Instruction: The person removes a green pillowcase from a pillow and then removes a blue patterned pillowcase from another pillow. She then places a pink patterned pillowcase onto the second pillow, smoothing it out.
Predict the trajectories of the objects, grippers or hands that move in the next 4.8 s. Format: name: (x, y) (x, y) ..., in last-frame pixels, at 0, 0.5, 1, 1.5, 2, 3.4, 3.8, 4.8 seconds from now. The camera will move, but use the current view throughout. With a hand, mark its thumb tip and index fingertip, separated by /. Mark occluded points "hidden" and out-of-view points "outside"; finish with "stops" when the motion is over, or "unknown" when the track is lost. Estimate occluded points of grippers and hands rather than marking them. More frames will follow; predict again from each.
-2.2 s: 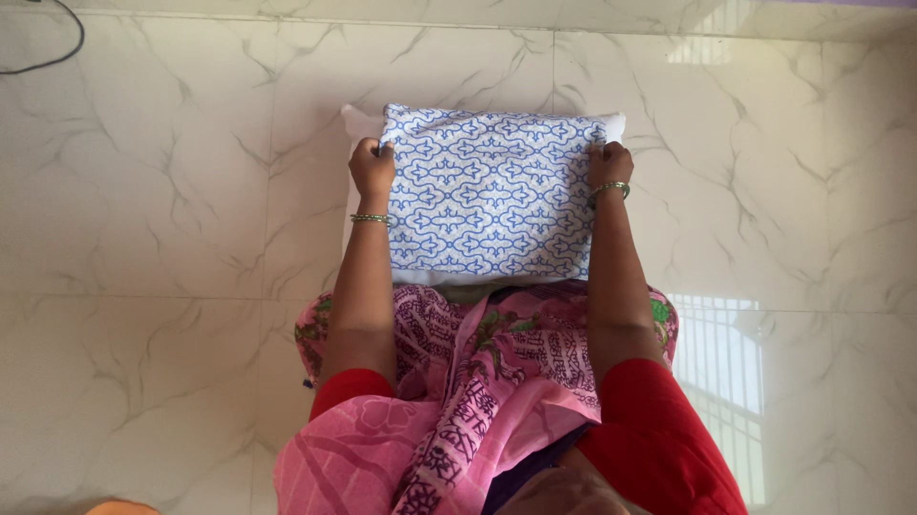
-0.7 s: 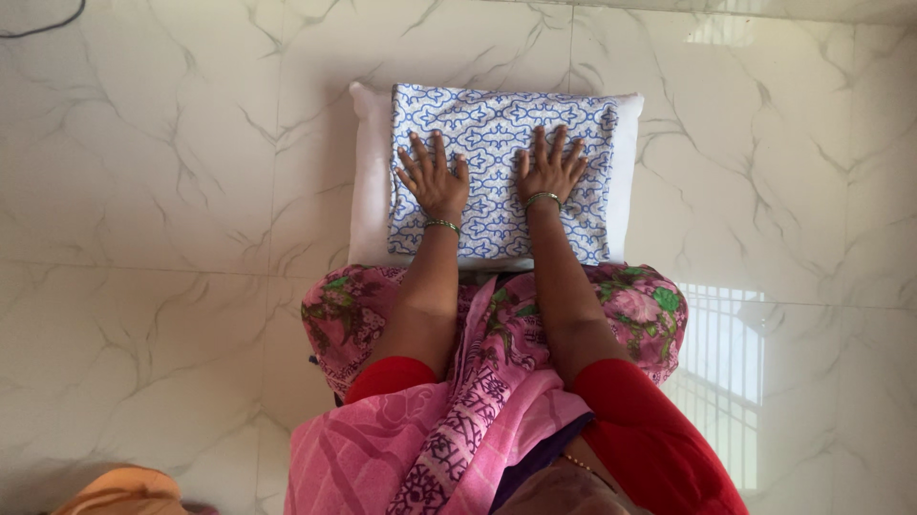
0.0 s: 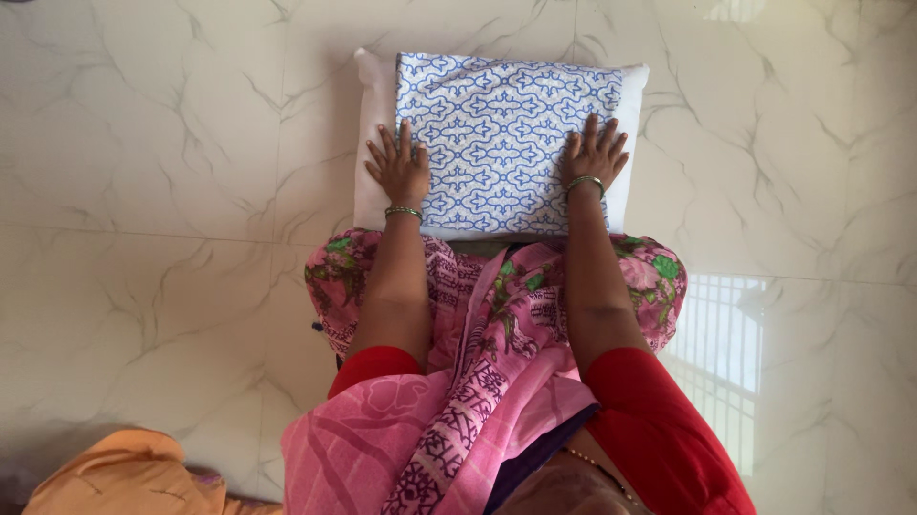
white pillow: (499, 149) (499, 149) (499, 149) (502, 149) (558, 139) (916, 489) outside outside
folded blue patterned pillowcase: (506, 146) (506, 146) (506, 146) (511, 145) (571, 130) outside outside outside
pink patterned pillowcase: hidden (227, 211) (227, 211) (227, 211) (227, 211) (300, 141) (402, 133) (442, 129)
plump white pillow: hidden (227, 211) (227, 211) (227, 211) (227, 211) (306, 142) (407, 134) (448, 130)
left hand: (419, 144)/(404, 122) (390, 134)/(434, 101) (490, 158)/(484, 129) (405, 148)/(367, 140) (402, 159)/(382, 148) (366, 174)/(345, 188) (491, 187)/(476, 213) (538, 235)/(528, 207)
right hand: (574, 134)/(594, 114) (575, 142)/(578, 125) (515, 155)/(527, 123) (615, 157)/(649, 152) (672, 153)/(695, 169) (721, 333)/(707, 346) (627, 211)/(633, 203) (552, 198)/(562, 202)

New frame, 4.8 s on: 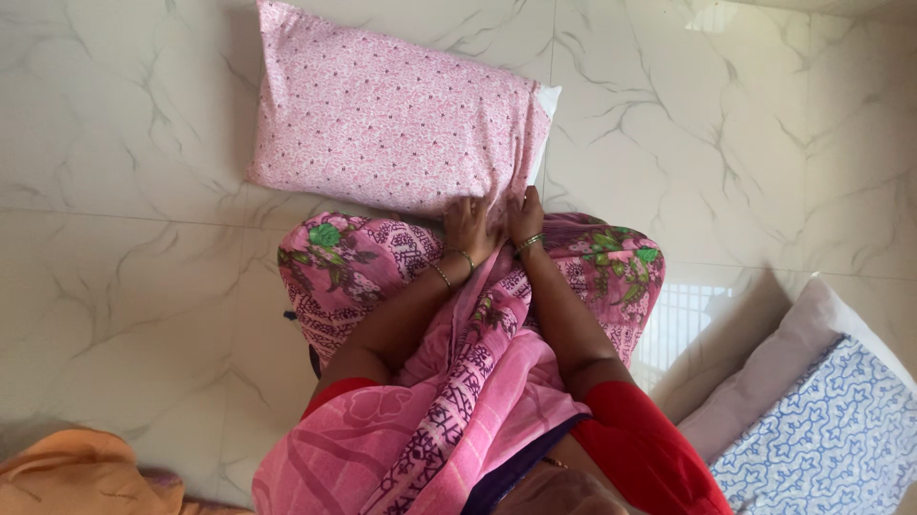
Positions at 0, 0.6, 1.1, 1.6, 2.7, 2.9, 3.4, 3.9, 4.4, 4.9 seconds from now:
pink patterned pillowcase: (397, 117) (393, 126) (394, 118) (390, 114) (381, 114) (384, 110) (367, 106) (376, 111) (383, 112) (409, 92)
plump white pillow: (403, 119) (400, 129) (402, 122) (401, 123) (393, 125) (398, 124) (389, 141) (397, 140) (402, 139) (422, 123)
left hand: (496, 228)/(486, 199) (450, 192)/(446, 191) (480, 221)/(470, 184) (437, 189)/(436, 180) (451, 222)/(423, 185) (434, 212)/(419, 180) (356, 177)/(339, 160) (376, 194)/(357, 171) (384, 193)/(361, 169) (392, 181)/(362, 156)
right hand: (510, 191)/(520, 196) (493, 206)/(508, 214) (506, 197)/(500, 205) (507, 191)/(505, 206) (493, 207)/(494, 221) (500, 208)/(504, 225) (450, 282)/(471, 301) (504, 193)/(526, 173) (523, 164)/(533, 165) (543, 165)/(550, 177)

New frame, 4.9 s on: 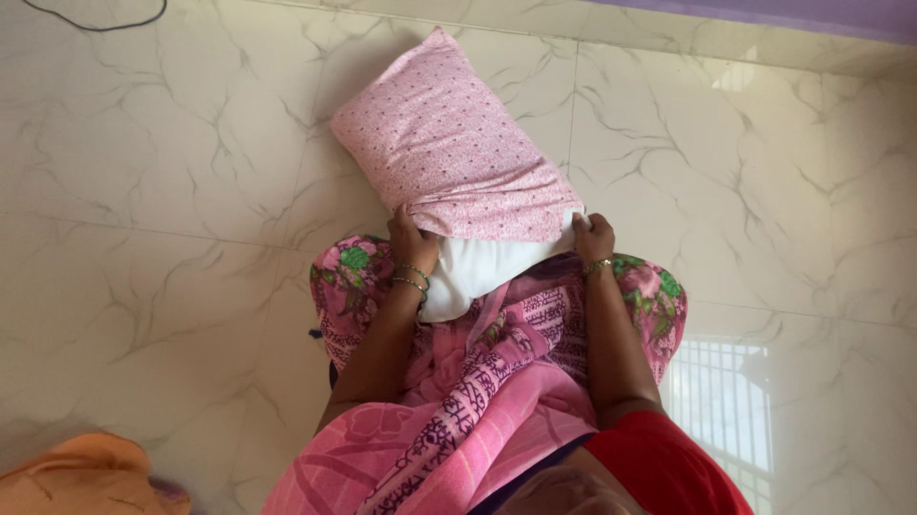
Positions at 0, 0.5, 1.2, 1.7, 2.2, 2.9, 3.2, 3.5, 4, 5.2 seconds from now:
pink patterned pillowcase: (451, 146) (492, 169) (491, 192) (497, 190) (495, 167) (505, 166) (511, 159) (520, 157) (521, 148) (515, 137)
plump white pillow: (460, 173) (483, 195) (481, 211) (485, 212) (482, 210) (503, 206) (515, 199) (524, 198) (531, 182) (491, 183)
left hand: (427, 225)/(401, 200) (526, 314)/(529, 283) (512, 317)/(509, 311) (506, 321)/(506, 323) (509, 337)/(503, 338) (446, 258)/(423, 238) (454, 261)/(445, 235) (446, 248)/(437, 219) (431, 184)/(433, 177) (548, 285)/(562, 254)
right hand: (575, 215)/(582, 226) (546, 295)/(545, 302) (534, 318)/(543, 327) (555, 280)/(551, 266) (559, 234)/(564, 221) (470, 276)/(467, 233) (478, 260)/(478, 252) (502, 254)/(502, 251) (498, 279)/(500, 278) (575, 251)/(572, 243)

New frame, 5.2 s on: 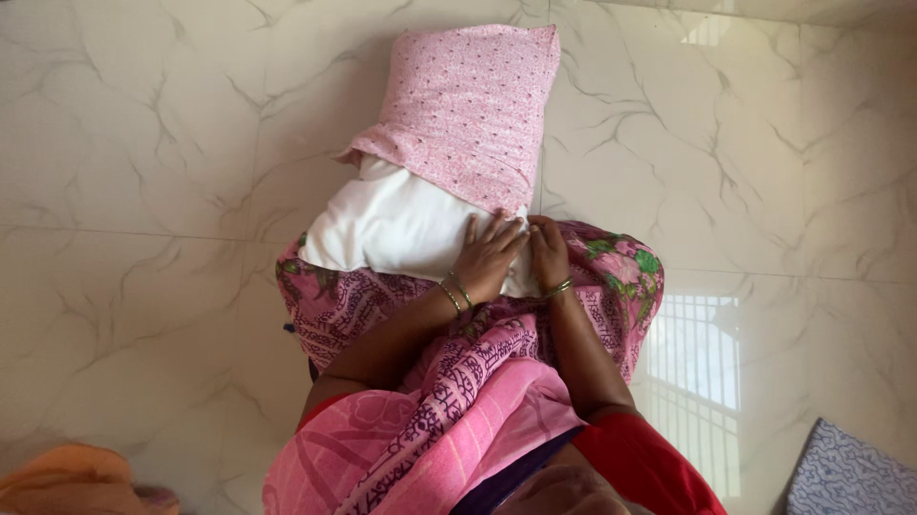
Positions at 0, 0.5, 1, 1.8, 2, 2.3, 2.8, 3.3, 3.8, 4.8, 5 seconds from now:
pink patterned pillowcase: (466, 114) (470, 120) (469, 116) (470, 103) (480, 95) (480, 98) (478, 106) (469, 99) (469, 95) (496, 120) (489, 120)
plump white pillow: (444, 164) (444, 167) (443, 173) (457, 167) (482, 156) (489, 157) (485, 163) (480, 164) (471, 174) (478, 191) (469, 191)
left hand: (507, 268)/(519, 235) (493, 259)/(500, 258) (494, 285)/(504, 282) (376, 195)/(360, 190) (417, 195)/(419, 195) (412, 204)/(403, 180) (397, 164)/(395, 156) (378, 136)/(372, 132) (411, 150)/(394, 133) (512, 255)/(514, 254) (504, 264)/(508, 262)
right hand: (536, 230)/(533, 221) (512, 219)/(518, 210) (531, 187)/(529, 174) (447, 185)/(449, 150) (415, 216)/(414, 177) (440, 204)/(448, 201) (427, 234)/(451, 242) (408, 261)/(435, 261) (505, 190)/(512, 186) (541, 200)/(548, 194) (537, 189)/(542, 189)

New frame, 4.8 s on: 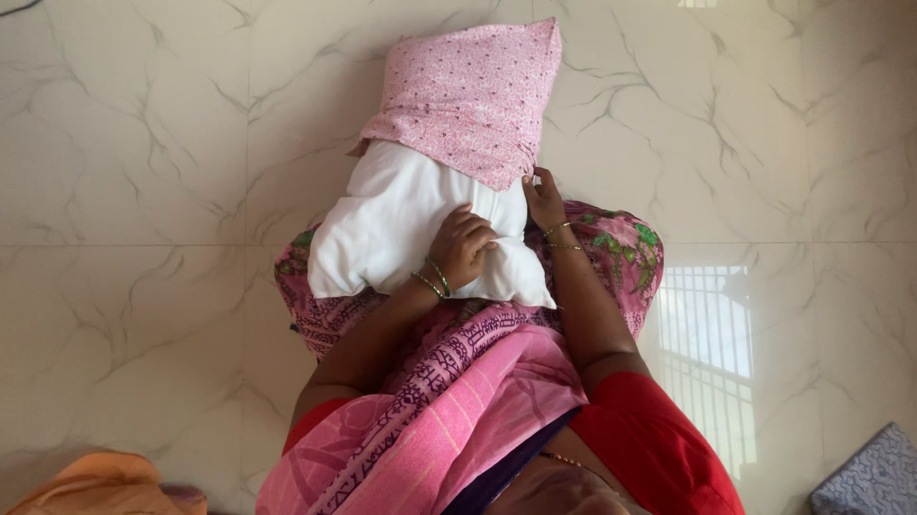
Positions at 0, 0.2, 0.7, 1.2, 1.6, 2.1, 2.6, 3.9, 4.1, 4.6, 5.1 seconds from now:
pink patterned pillowcase: (468, 100) (461, 101) (449, 93) (454, 66) (455, 58) (454, 66) (463, 66) (455, 44) (455, 44) (465, 41) (463, 58)
plump white pillow: (449, 177) (437, 179) (424, 178) (440, 158) (463, 148) (454, 146) (461, 146) (460, 142) (461, 141) (455, 136) (450, 146)
left hand: (489, 242)/(491, 241) (480, 252)/(484, 249) (484, 257)/(487, 255) (319, 190)/(306, 184) (397, 187)/(405, 178) (387, 160)/(368, 140) (385, 115)/(377, 112) (431, 136)/(421, 106) (488, 176)/(493, 139) (510, 185)/(521, 177) (485, 198)/(494, 194)
right hand: (523, 180)/(531, 173) (518, 169)/(525, 168) (516, 140)/(519, 140) (510, 125)/(514, 111) (390, 151)/(399, 152) (388, 184)/(407, 189) (385, 194)/(411, 201) (501, 155)/(506, 148) (547, 157)/(550, 157) (538, 173)/(534, 174) (515, 114)/(531, 95)

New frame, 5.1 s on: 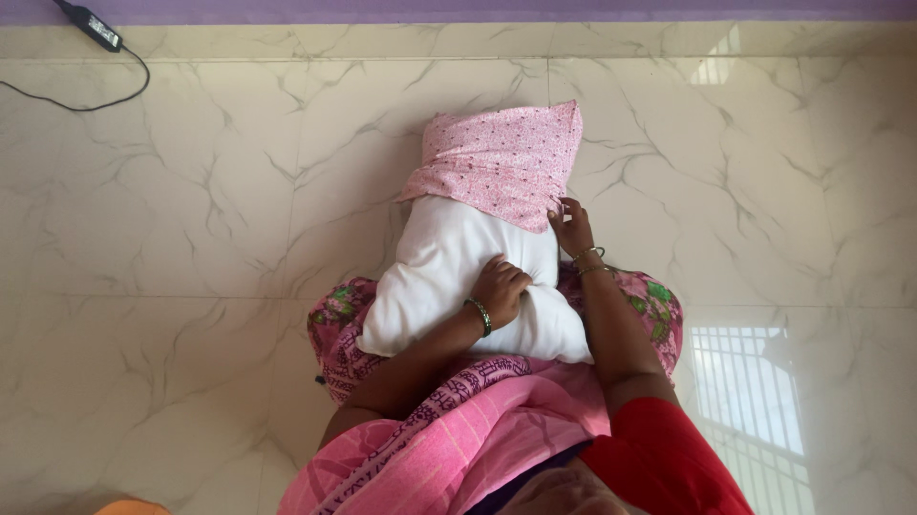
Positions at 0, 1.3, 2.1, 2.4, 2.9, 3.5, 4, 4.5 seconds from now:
pink patterned pillowcase: (499, 162) (495, 150) (497, 147) (486, 141) (489, 121) (491, 125) stops
plump white pillow: (486, 240) (488, 242) (500, 236) (497, 234) (494, 209) (495, 219) (500, 234) (487, 228)
left hand: (517, 289)/(527, 285) (410, 253)/(399, 252) (446, 229)/(428, 203) (437, 181)/(428, 169) (415, 125)/(412, 117) (447, 164)/(430, 144) (526, 250)/(522, 218) (530, 249)/(540, 241)
right hand: (546, 210)/(561, 194) (493, 186)/(498, 166) (442, 246)/(470, 243) (440, 259)/(468, 254) (436, 251)/(465, 250) (449, 245)/(451, 228) (563, 224)/(579, 219) (549, 247)/(552, 238)

